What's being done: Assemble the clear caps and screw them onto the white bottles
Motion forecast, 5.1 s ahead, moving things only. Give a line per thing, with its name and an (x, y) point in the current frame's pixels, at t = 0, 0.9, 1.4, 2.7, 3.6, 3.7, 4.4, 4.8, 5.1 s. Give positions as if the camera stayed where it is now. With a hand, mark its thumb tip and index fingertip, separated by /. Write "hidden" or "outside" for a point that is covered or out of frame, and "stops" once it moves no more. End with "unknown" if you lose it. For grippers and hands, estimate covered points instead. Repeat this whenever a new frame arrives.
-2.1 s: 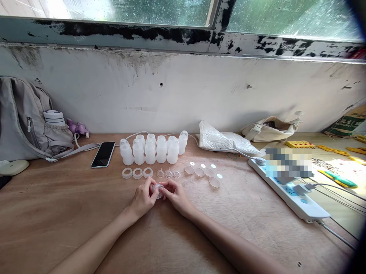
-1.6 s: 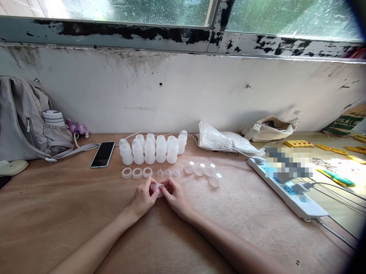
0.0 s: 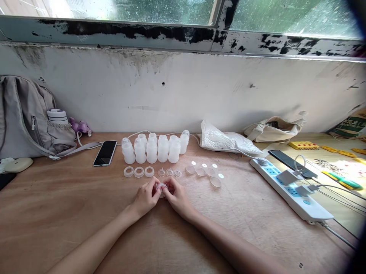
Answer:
clear screw collar with nipple: (162, 190) (158, 185) (155, 182) (150, 182) (149, 178) (149, 176) stops
white baby bottle: (173, 140) (173, 140) (173, 140) (169, 141) (169, 182) (168, 181) (165, 179) stops
left hand: (160, 188)/(160, 188) (156, 186)/(161, 181) (158, 180)/(156, 177) (154, 179)/(154, 178) (152, 179)/(153, 170) (152, 180)/(152, 168) (146, 170)/(149, 168) (147, 172)/(147, 169) (149, 172)/(147, 169)
right hand: (162, 186)/(163, 188) (166, 181)/(164, 180) (173, 160)/(172, 156) (172, 136)/(174, 132) (172, 178)/(172, 171) (170, 181)/(170, 171) (167, 187)/(169, 176) stops

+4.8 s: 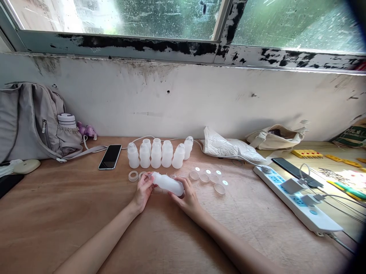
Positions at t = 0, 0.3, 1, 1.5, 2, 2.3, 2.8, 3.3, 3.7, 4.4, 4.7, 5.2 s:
clear screw collar with nipple: (154, 178) (155, 179) (158, 180) (158, 183) (159, 181) (159, 181) (159, 181) (159, 181) (159, 181) (159, 180) (157, 181) (150, 191)
white baby bottle: (170, 185) (171, 185) (173, 189) (174, 192) (173, 190) (174, 190) (173, 190) (172, 190) (173, 190) (173, 188) (169, 189) (165, 213)
left hand: (153, 176)/(153, 174) (154, 177)/(153, 174) (157, 181)/(156, 175) (160, 187)/(158, 178) (159, 186)/(160, 174) (160, 187)/(160, 174) (158, 185)/(159, 173) (159, 185)/(158, 172) (159, 185)/(158, 172) (159, 183)/(161, 175) (159, 182)/(161, 177) (162, 196)/(160, 192)
right hand: (172, 192)/(174, 180) (173, 192)/(174, 179) (177, 188)/(176, 186) (183, 183)/(181, 196) (183, 182)/(180, 195) (183, 182)/(181, 194) (182, 183)/(182, 194) (181, 184)/(180, 194) (182, 183)/(181, 194) (181, 184)/(178, 191) (168, 198)/(170, 184) (163, 222)/(157, 217)

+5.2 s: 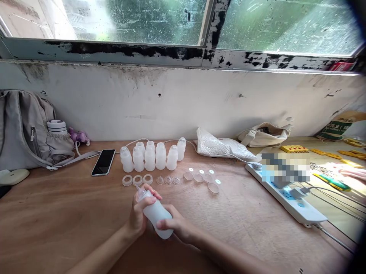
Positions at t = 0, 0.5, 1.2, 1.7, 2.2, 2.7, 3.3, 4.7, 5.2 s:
clear screw collar with nipple: (142, 195) (143, 193) (155, 175) (152, 176) (161, 177) (167, 185) (170, 193) (170, 199) (167, 187)
white baby bottle: (157, 216) (156, 209) (160, 193) (152, 193) (152, 192) (154, 195) (154, 200) (155, 202) (153, 195)
clear dome cap: (189, 174) (189, 174) (189, 174) (189, 174) (187, 166) (173, 181) (177, 190) (176, 197) (171, 184)
left hand: (155, 199)/(153, 195) (157, 191)/(154, 192) (160, 190)/(159, 184) (150, 187)/(156, 184) (152, 187)/(155, 180) (155, 191)/(156, 186) (156, 195)/(157, 193) (150, 188)/(154, 196) (146, 184)/(151, 186)
right hand: (156, 225)/(151, 221) (154, 224)/(152, 198) (158, 199)/(158, 194) (191, 169)/(188, 167) (191, 163)/(192, 164) (177, 175)/(177, 178) (175, 177)/(176, 188) (175, 181)/(174, 190) (173, 179)/(171, 183)

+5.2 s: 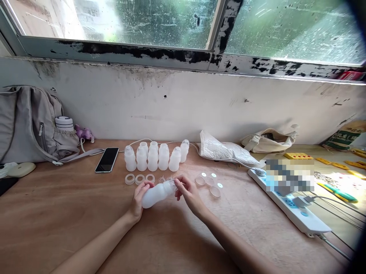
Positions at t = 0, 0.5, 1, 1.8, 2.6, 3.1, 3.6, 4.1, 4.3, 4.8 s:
clear screw collar with nipple: (169, 187) (188, 124) (183, 133) (176, 144) stops
white baby bottle: (156, 195) (177, 128) (174, 148) stops
clear dome cap: (174, 185) (194, 124) (186, 131) (176, 142) stops
translucent screw ring: (150, 179) (150, 179) (150, 179) (150, 179) (158, 189) (159, 193) (161, 191) (162, 193) (161, 196) (160, 199)
clear silicone nipple: (178, 182) (178, 182) (178, 182) (178, 182) (177, 184) (164, 196) (162, 192) (163, 192) (162, 194) (161, 198)
left hand: (149, 184)/(153, 186) (145, 183)/(148, 184) (145, 184)/(147, 186) (151, 190)/(153, 180) (159, 192)/(158, 189) (163, 199)/(160, 187) (161, 195)/(161, 185) (161, 194)/(162, 188) (160, 193)/(161, 189) (160, 196)/(161, 194)
right hand: (176, 180)/(174, 183) (193, 122)/(194, 118) (173, 141)/(175, 139) (183, 161)/(181, 159) (176, 185)/(176, 181) (167, 199)/(160, 192) (169, 192)/(168, 184) (165, 194)/(164, 187) (164, 195)/(162, 190) (162, 195)/(162, 194)

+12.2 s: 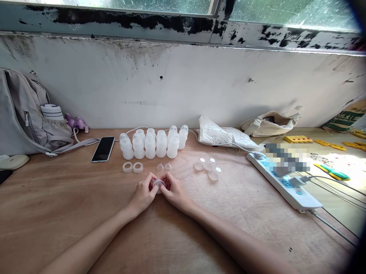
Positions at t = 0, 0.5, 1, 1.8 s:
left hand: (158, 184)/(159, 184) (159, 183)/(159, 186) (157, 180)/(159, 173) (160, 182)/(159, 177)
right hand: (160, 184)/(161, 183) (160, 181)/(162, 185) (164, 175)/(161, 170) (164, 176)/(165, 178)

